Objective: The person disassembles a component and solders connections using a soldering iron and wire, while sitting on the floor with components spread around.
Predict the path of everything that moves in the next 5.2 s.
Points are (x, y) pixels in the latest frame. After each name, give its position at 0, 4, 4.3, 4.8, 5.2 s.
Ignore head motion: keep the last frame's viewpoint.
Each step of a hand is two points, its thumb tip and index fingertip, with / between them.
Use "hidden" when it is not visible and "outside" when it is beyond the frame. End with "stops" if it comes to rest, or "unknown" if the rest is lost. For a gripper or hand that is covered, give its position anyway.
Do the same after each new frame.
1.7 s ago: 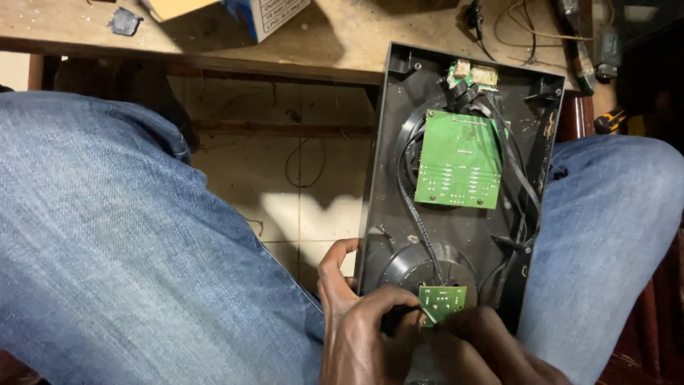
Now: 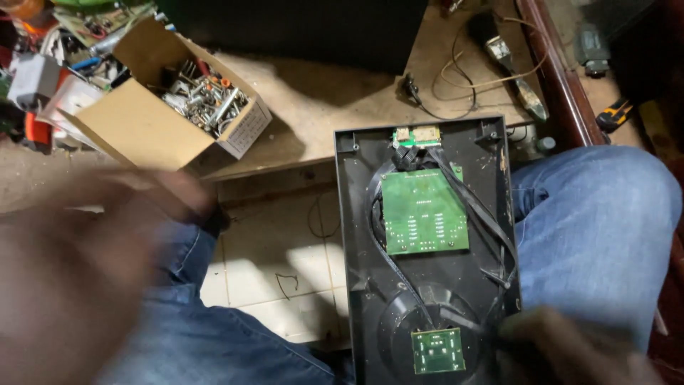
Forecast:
black-handled screwdriver: (494, 335) (582, 348) (560, 340) (568, 322) (522, 307)
left hand: (179, 180)/(196, 189) (442, 324)/(447, 273) (476, 342)/(484, 287) (481, 348)/(486, 300) (434, 289)/(419, 292)
right hand: (482, 338)/(493, 318) (539, 381)/(511, 315) (515, 376)/(490, 327) (529, 362)/(515, 323) (492, 341)/(475, 316)

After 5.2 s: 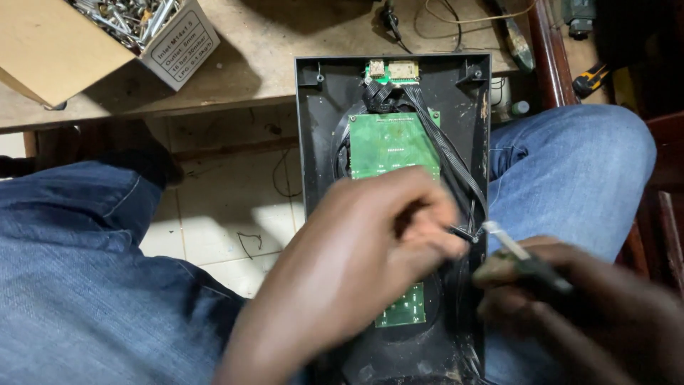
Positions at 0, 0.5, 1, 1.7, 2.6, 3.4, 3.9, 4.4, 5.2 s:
black-handled screwdriver: (537, 269) (475, 319) (464, 326) (462, 314) (445, 308) (469, 305) (476, 345) (471, 333) (448, 333)
black plastic panel with green circuit boards: (393, 216) (407, 199) (405, 202) (403, 204) stops
left hand: (456, 250)/(442, 252) (414, 315)/(408, 283) (400, 307)/(410, 287) (409, 316)/(417, 282) (409, 317)/(411, 288) (400, 312)/(416, 283) (415, 319)/(419, 283) (395, 314)/(417, 284) (407, 322)/(413, 282)
right hand: (502, 302)/(485, 278) (451, 326)/(438, 310) (446, 327)/(433, 316) (446, 324)/(444, 313) (430, 315)/(431, 309) (450, 323)/(463, 300) (499, 382)/(498, 348) (493, 366)/(483, 342) (446, 329)/(450, 329)

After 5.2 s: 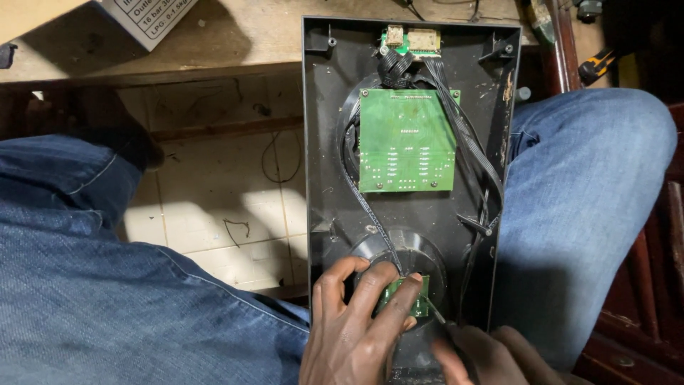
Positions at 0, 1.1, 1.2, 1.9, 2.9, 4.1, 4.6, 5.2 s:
black-handled screwdriver: (453, 334) (461, 324) (452, 310) (458, 310) (469, 314) (450, 308) (451, 310) (468, 304)
black plastic panel with green circuit boards: (406, 196) (410, 198) (414, 193) (413, 192) (420, 189) (409, 177) (412, 184) (422, 180)
left hand: (410, 321)/(418, 281) (409, 314)/(421, 277) (412, 312)/(426, 272) (432, 317)/(424, 277) (423, 287)/(415, 274) (400, 302)/(406, 263) (361, 263)/(309, 228) (389, 289)/(318, 223)
right hand: (451, 329)/(455, 329) (467, 297)/(446, 292) (470, 310)/(436, 299) (459, 319)/(458, 313) (464, 326)/(473, 298) (450, 315)/(459, 305) (453, 320)/(457, 312) (463, 318)/(461, 308)

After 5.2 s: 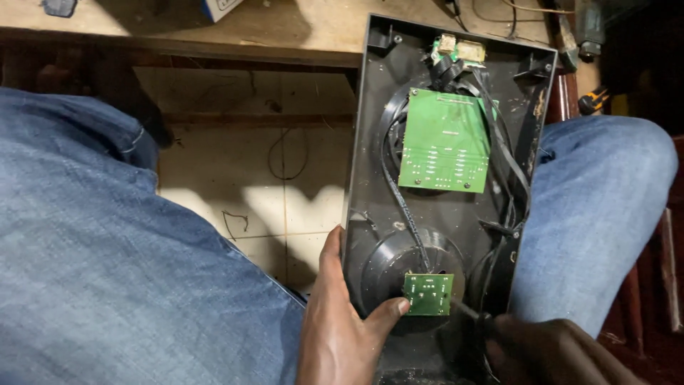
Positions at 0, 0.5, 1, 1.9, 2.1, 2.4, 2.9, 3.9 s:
black-handled screwdriver: (483, 321) (444, 320) (433, 323) (419, 320) (420, 319) (421, 317) (635, 202) (572, 207)
black plastic panel with green circuit boards: (444, 197) (446, 198) (435, 195) (441, 200) (441, 199) (443, 199) (469, 200) (448, 203)
left hand: (404, 300)/(334, 229) (409, 300)/(334, 230) (403, 299)/(329, 230) (398, 303)/(345, 228) (397, 306)/(340, 228) (399, 305)/(337, 226) (428, 199)/(411, 167) (380, 214)/(395, 135)
right hand: (478, 334)/(475, 324) (452, 330)/(443, 310) (441, 335)/(431, 325) (434, 319)/(412, 316) (441, 323)/(411, 322) (433, 305)/(426, 340) (636, 220)/(634, 220) (576, 222)/(570, 211)

